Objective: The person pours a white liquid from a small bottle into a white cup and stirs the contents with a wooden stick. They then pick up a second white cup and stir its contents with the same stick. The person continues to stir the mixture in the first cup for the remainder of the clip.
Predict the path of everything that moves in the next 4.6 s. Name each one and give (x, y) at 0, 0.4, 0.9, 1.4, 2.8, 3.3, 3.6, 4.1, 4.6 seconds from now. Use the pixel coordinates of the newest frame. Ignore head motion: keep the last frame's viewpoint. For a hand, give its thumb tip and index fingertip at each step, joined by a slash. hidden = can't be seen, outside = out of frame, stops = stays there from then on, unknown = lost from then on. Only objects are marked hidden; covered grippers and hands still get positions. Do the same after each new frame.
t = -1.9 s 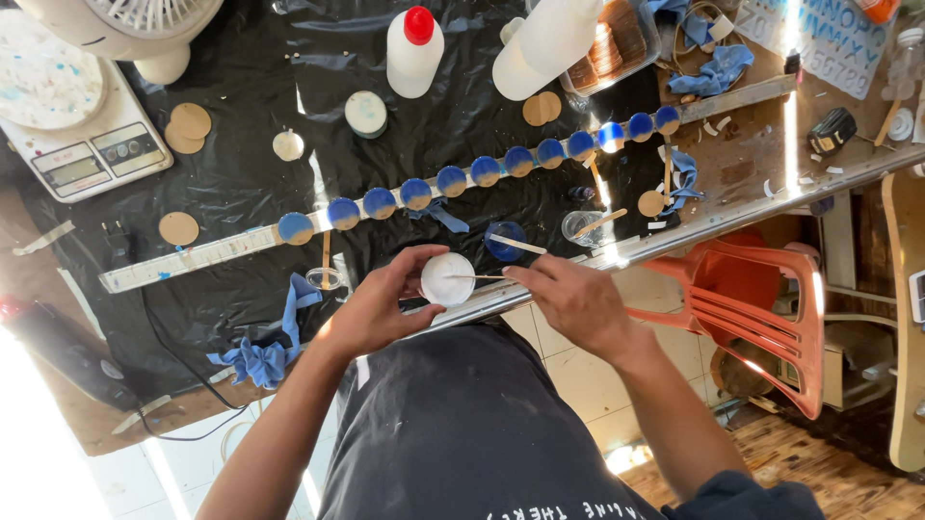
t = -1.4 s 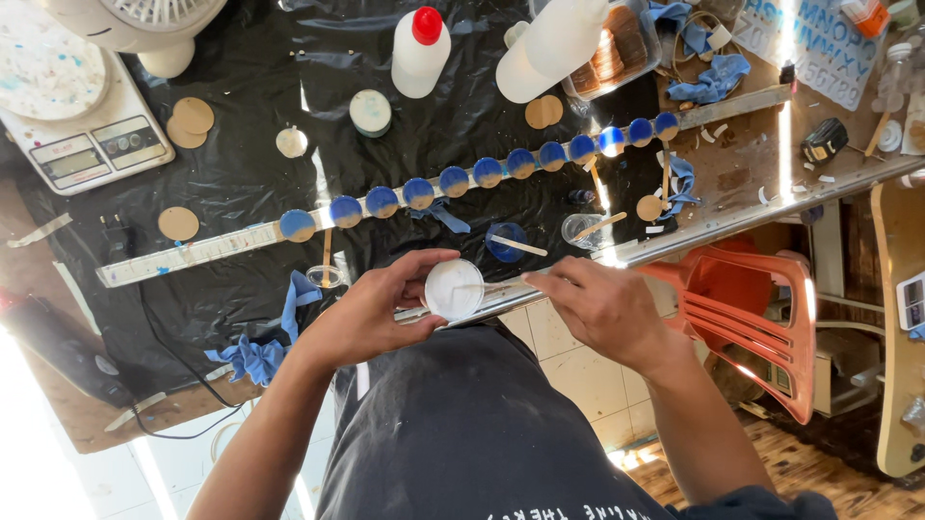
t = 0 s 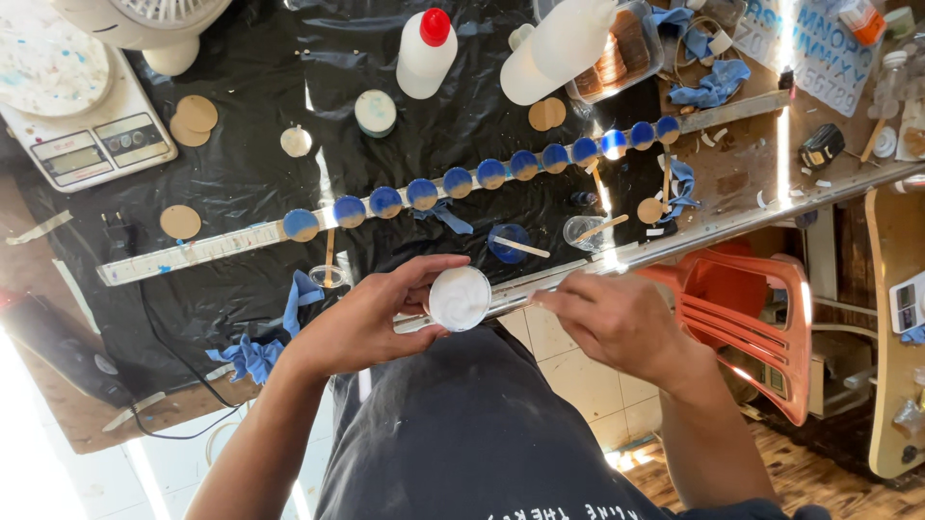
small cup of white mixture: (460, 298) (457, 294) (463, 290) (457, 288) (445, 287) (447, 290) (446, 288) (439, 289) (443, 298)
thin wooden stirring stick: (520, 295) (513, 297) (507, 282) (510, 284) (489, 319) (484, 316) (486, 319) (486, 326) (494, 331)
left hand: (442, 333)/(465, 257) (441, 330)/(460, 255) (451, 328)/(462, 253) (445, 324)/(455, 250) (443, 323)/(441, 249) (446, 326)/(444, 253) (444, 325)/(443, 249) (438, 323)/(438, 248) (436, 335)/(447, 258)
right hand: (554, 307)/(537, 300) (549, 307)/(527, 298) (544, 299)/(519, 280) (547, 301)/(521, 283) (514, 334)/(499, 324) (502, 332)/(489, 320) (506, 336)/(493, 324) (512, 341)/(499, 330) (526, 342)/(512, 332)

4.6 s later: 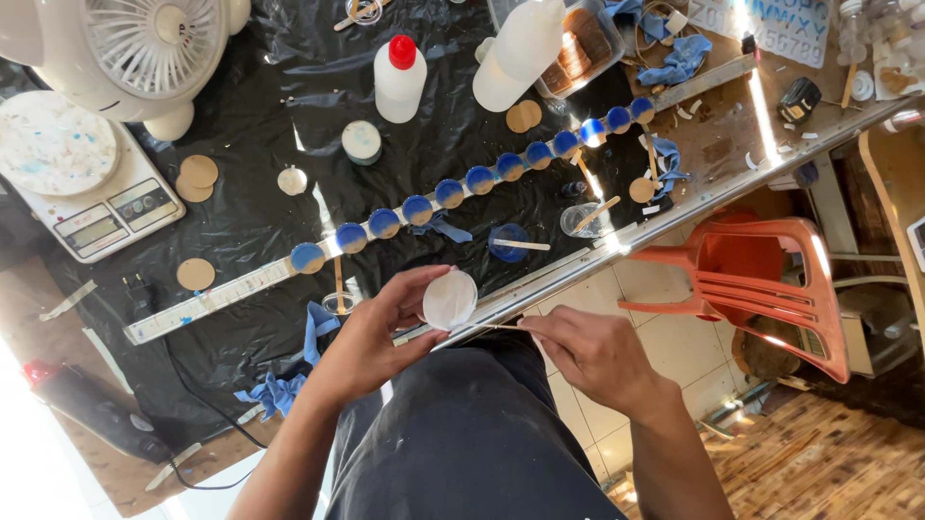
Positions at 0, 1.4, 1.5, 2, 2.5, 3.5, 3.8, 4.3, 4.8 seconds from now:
thin wooden stirring stick: (506, 326) (514, 305) (510, 334) (512, 315) (501, 331) (500, 303) stops
left hand: (448, 336)/(447, 261) (460, 340)/(461, 266) (460, 339)/(461, 265) (454, 339)/(454, 266) (451, 337)/(448, 264) (448, 336)/(440, 265) (447, 337)/(439, 266) (442, 337)/(432, 268) (438, 327)/(423, 259)
right hand: (538, 332)/(524, 325) (536, 325)/(520, 313) (533, 342)/(514, 336) (538, 333)/(522, 322) (527, 340)/(509, 333) (521, 321)/(507, 312) (515, 320)/(497, 310) (524, 313)/(508, 305) (528, 305)/(508, 304)

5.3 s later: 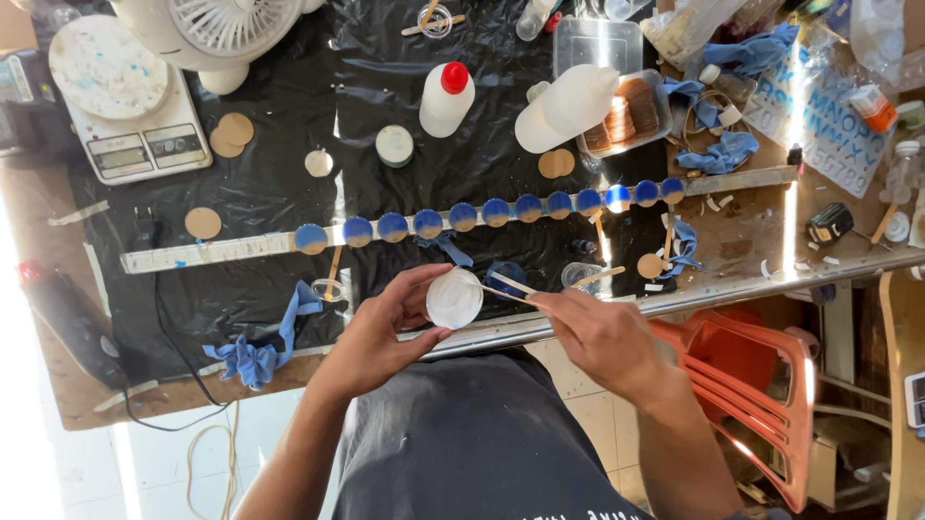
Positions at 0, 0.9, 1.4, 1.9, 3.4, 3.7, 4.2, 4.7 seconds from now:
small cup of white mixture: (454, 299) (470, 297) (454, 316) (441, 325) (386, 327) (372, 321) (357, 313) (350, 311)
thin wooden stirring stick: (515, 298) (523, 306) (504, 309) (495, 330) (434, 339) (418, 342) (411, 309) (418, 320)
left hand: (447, 335)/(447, 266) (467, 335)/(461, 263) (451, 351)/(444, 282) (436, 361)/(431, 291) (377, 363)/(381, 290) (364, 358)/(367, 286) (350, 349)/(349, 278) (344, 349)/(339, 278)
right hand: (548, 314)/(526, 303) (552, 315)/(535, 309) (535, 319)/(517, 315) (528, 340)/(508, 337) (456, 349)/(442, 343) (444, 349)/(428, 343) (432, 320)/(414, 311) (450, 325)/(432, 321)

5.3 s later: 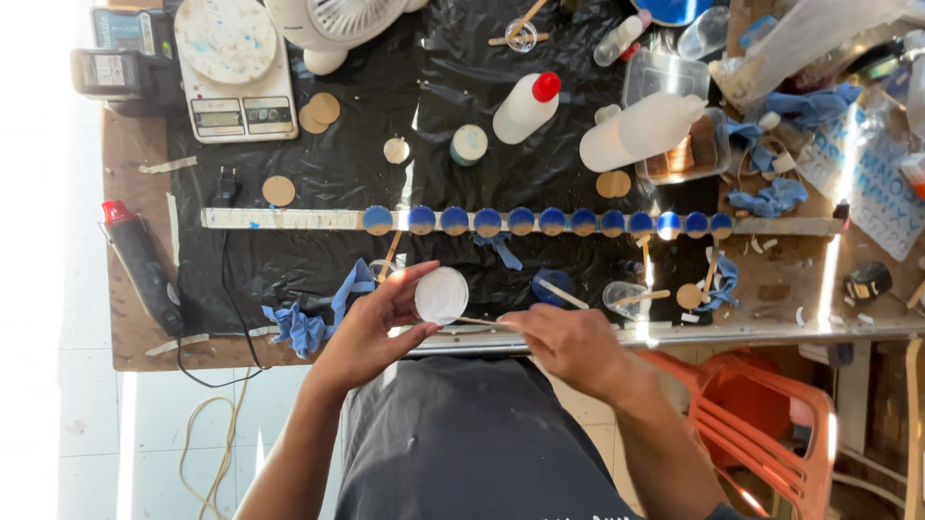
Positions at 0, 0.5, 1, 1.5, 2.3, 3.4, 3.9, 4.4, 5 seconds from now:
small cup of white mixture: (441, 296) (460, 295) (471, 289) (480, 284) (489, 283) (481, 298) (479, 292) (485, 290) (487, 293)
thin wooden stirring stick: (490, 322) (505, 306) (505, 300) (522, 296) (514, 301) (519, 297) (518, 311) (507, 306) (516, 298)
left hand: (436, 332)/(436, 261) (458, 331)/(448, 262) (471, 326)/(461, 255) (479, 321)/(471, 252) (487, 317)/(481, 250) (477, 332)/(475, 267) (472, 328)/(471, 258) (479, 325)/(478, 257) (481, 329)/(479, 262)
right hand: (522, 333)/(499, 321) (534, 314)/(512, 307) (528, 308)/(505, 302) (549, 309)/(529, 297) (539, 310)/(519, 300) (542, 307)/(524, 299) (548, 317)/(530, 311) (529, 316)/(509, 305) (538, 307)/(520, 302)

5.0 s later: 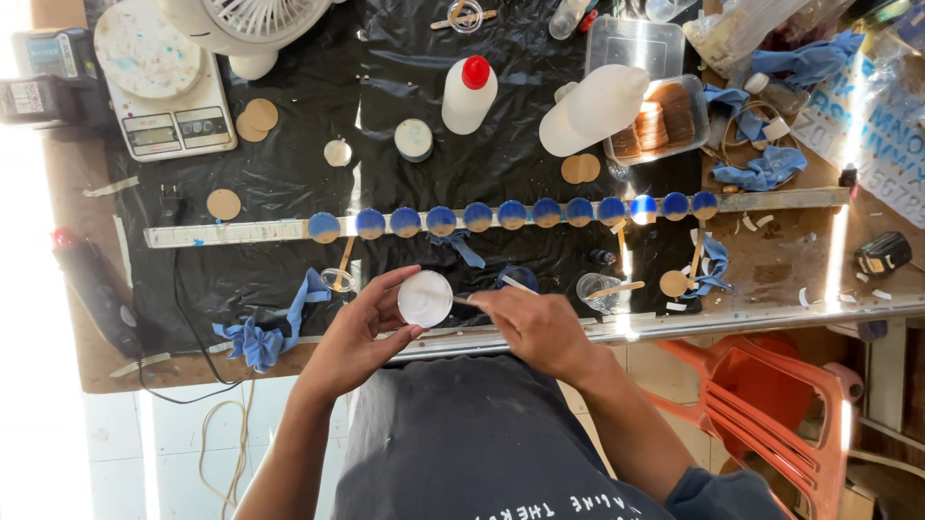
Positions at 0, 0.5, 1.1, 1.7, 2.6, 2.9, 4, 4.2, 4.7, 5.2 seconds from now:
small cup of white mixture: (425, 299) (414, 304) (355, 314) (303, 318) (276, 315) (276, 313) (271, 307) (275, 299) (258, 301) (251, 309)
thin wooden stirring stick: (462, 300) (473, 290) (405, 318) (358, 317) (345, 312) (338, 324) (338, 317) (334, 305) (377, 220) (372, 211)
left hand: (419, 337)/(415, 266) (410, 341)/(404, 271) (350, 349)/(346, 282) (296, 355)/(298, 285) (268, 349)/(274, 277) (270, 347)/(273, 276) (269, 343)/(267, 270) (273, 331)/(268, 263) (257, 334)/(247, 271) (252, 341)/(240, 279)
right hand: (486, 309)/(468, 304) (506, 303)/(483, 295) (433, 324)/(410, 315) (378, 326)/(363, 317) (367, 322)/(351, 311) (361, 331)/(342, 322) (363, 330)/(344, 319) (372, 327)/(340, 326) (363, 219)/(350, 214) (364, 207)/(360, 214)

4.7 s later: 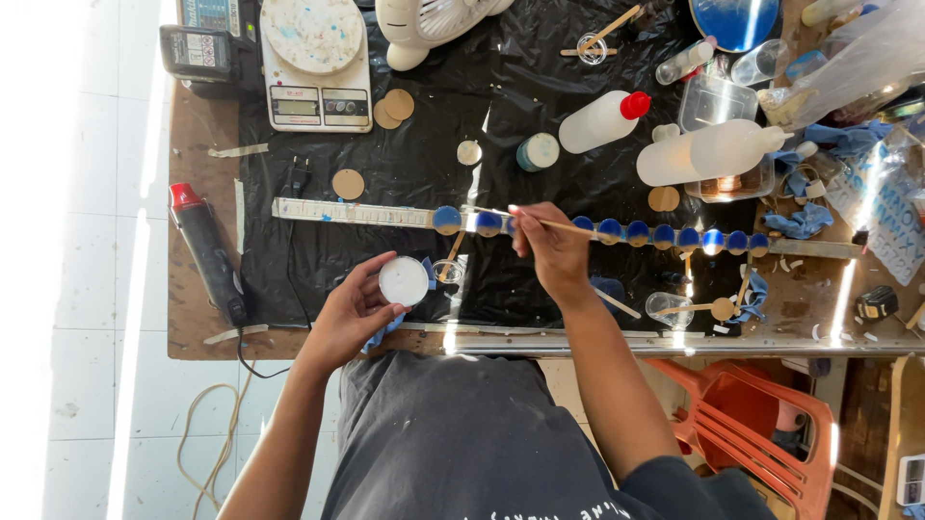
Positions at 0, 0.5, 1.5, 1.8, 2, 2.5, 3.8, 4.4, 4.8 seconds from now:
small cup of white mixture: (403, 282) (393, 288) (399, 286) (401, 286) (400, 286) (404, 287) (444, 283) (451, 283) (452, 283)
thin wooden stirring stick: (538, 221) (497, 210) (497, 212) (498, 213) (500, 213) (504, 215) (532, 286) (532, 299) (527, 305)
left hand: (402, 313)/(392, 252) (394, 319)/(382, 259) (400, 317)/(387, 257) (399, 318)/(388, 257) (400, 318)/(389, 257) (402, 318)/(392, 258) (441, 314)/(437, 247) (446, 314)/(445, 246) (447, 315)/(446, 249)
right hand: (523, 218)/(513, 211) (493, 205)/(483, 212) (495, 207)/(484, 214) (499, 208)/(487, 214) (501, 207)/(490, 213) (508, 208)/(496, 214) (527, 286)/(513, 281) (530, 297)/(512, 296) (521, 303)/(506, 301)

